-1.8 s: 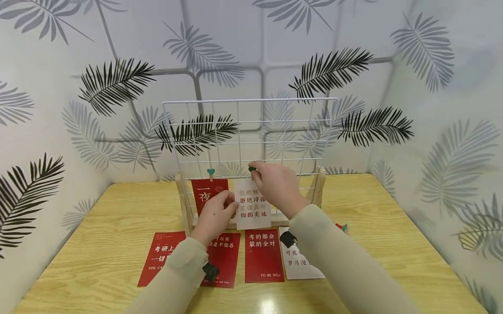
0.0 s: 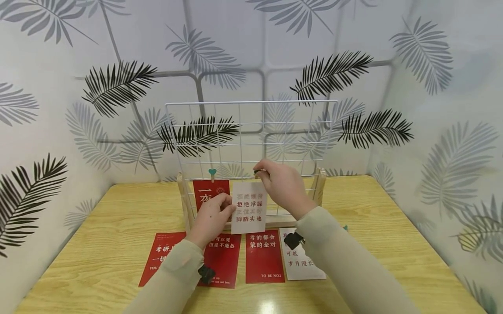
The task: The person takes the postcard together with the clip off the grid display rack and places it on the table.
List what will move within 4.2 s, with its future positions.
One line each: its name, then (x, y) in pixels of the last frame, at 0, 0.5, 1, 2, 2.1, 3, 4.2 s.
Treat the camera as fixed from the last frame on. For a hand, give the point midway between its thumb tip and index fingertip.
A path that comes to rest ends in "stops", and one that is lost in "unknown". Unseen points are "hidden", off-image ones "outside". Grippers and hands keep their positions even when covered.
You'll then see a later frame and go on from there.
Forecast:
white postcard with red and grey text: (249, 208) (247, 208) (246, 208) (233, 210) (230, 210) (214, 214) (190, 218)
wooden clip with dark green heart: (257, 174) (260, 173) (263, 174) (281, 180) (283, 181) (300, 184) (320, 190)
left hand: (239, 202) (236, 202) (234, 203) (223, 205) (221, 205) (205, 208) (182, 211)
right hand: (257, 170) (260, 169) (263, 170) (279, 177) (281, 177) (297, 180) (314, 186)

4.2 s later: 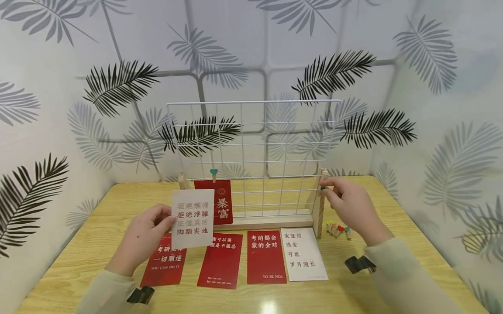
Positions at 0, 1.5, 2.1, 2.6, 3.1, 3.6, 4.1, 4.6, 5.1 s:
white postcard with red and grey text: (193, 219) (149, 228) (133, 232) (130, 236) (125, 244) (123, 258) (124, 260) (131, 265) (131, 265)
wooden clip with dark green heart: (322, 190) (339, 207) (348, 214) (354, 223) (355, 227) (354, 232) stops
left hand: (184, 212) (141, 221) (128, 224) (126, 227) (121, 236) (122, 249) (122, 247) (134, 233) (143, 230)
right hand: (317, 185) (333, 201) (340, 206) (346, 213) (347, 219) (348, 224) (347, 222) (344, 216) (341, 213)

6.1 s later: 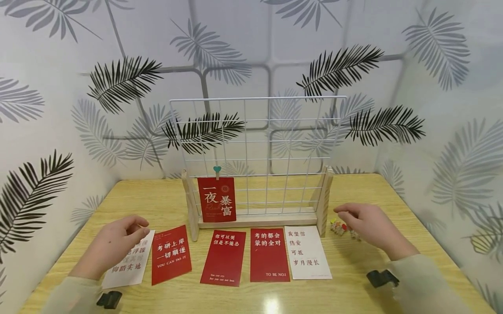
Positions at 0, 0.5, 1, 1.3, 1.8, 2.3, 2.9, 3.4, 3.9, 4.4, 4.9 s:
left hand: (160, 223) (171, 222) (179, 217) (184, 214) (192, 210) (197, 207) (204, 195) (207, 188) (211, 187) (211, 191) (213, 195)
right hand: (330, 206) (318, 207) (303, 207) (296, 207) (286, 206) (274, 203) (252, 199) (234, 184) (222, 171) stops

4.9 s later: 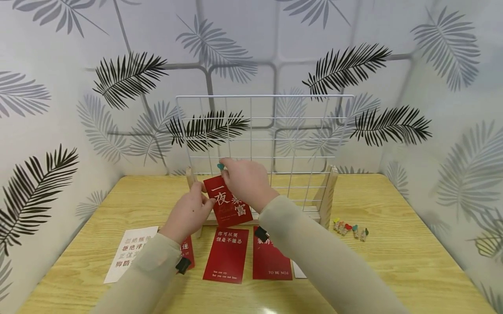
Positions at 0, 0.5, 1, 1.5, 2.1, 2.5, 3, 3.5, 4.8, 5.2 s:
red postcard reading 一夜暴富: (228, 201) (224, 201) (222, 202) (222, 202) (220, 204) (219, 206) (217, 208) (217, 211) (200, 215) (193, 215)
wooden clip with teal heart: (221, 168) (222, 168) (221, 170) (222, 171) (222, 172) (223, 171) (229, 172) (240, 175) (280, 187) (289, 191)
left hand: (216, 193) (212, 191) (212, 190) (211, 190) (211, 191) (208, 194) (207, 194) (207, 197) (190, 201) (184, 202)
right hand: (225, 167) (226, 167) (225, 167) (226, 168) (227, 170) (228, 168) (233, 169) (244, 171) (281, 182) (289, 186)

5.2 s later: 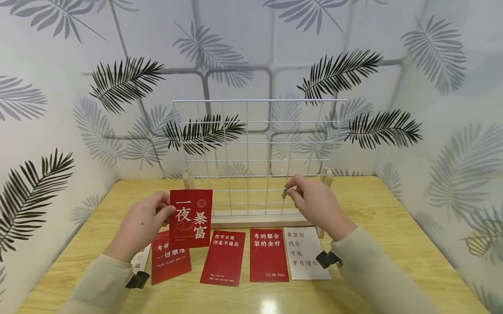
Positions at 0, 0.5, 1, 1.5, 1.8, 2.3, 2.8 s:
red postcard reading 一夜暴富: (190, 218) (178, 217) (159, 212) (152, 204) (155, 199) (165, 197) (168, 198)
wooden clip with teal heart: (284, 193) (301, 202) (318, 207) (333, 214) (347, 218) (362, 227) (363, 232)
left hand: (181, 205) (169, 204) (151, 198) (146, 190) (150, 185) (159, 185) (164, 187)
right hand: (285, 188) (300, 197) (316, 202) (330, 207) (341, 209) (354, 218) (356, 223)

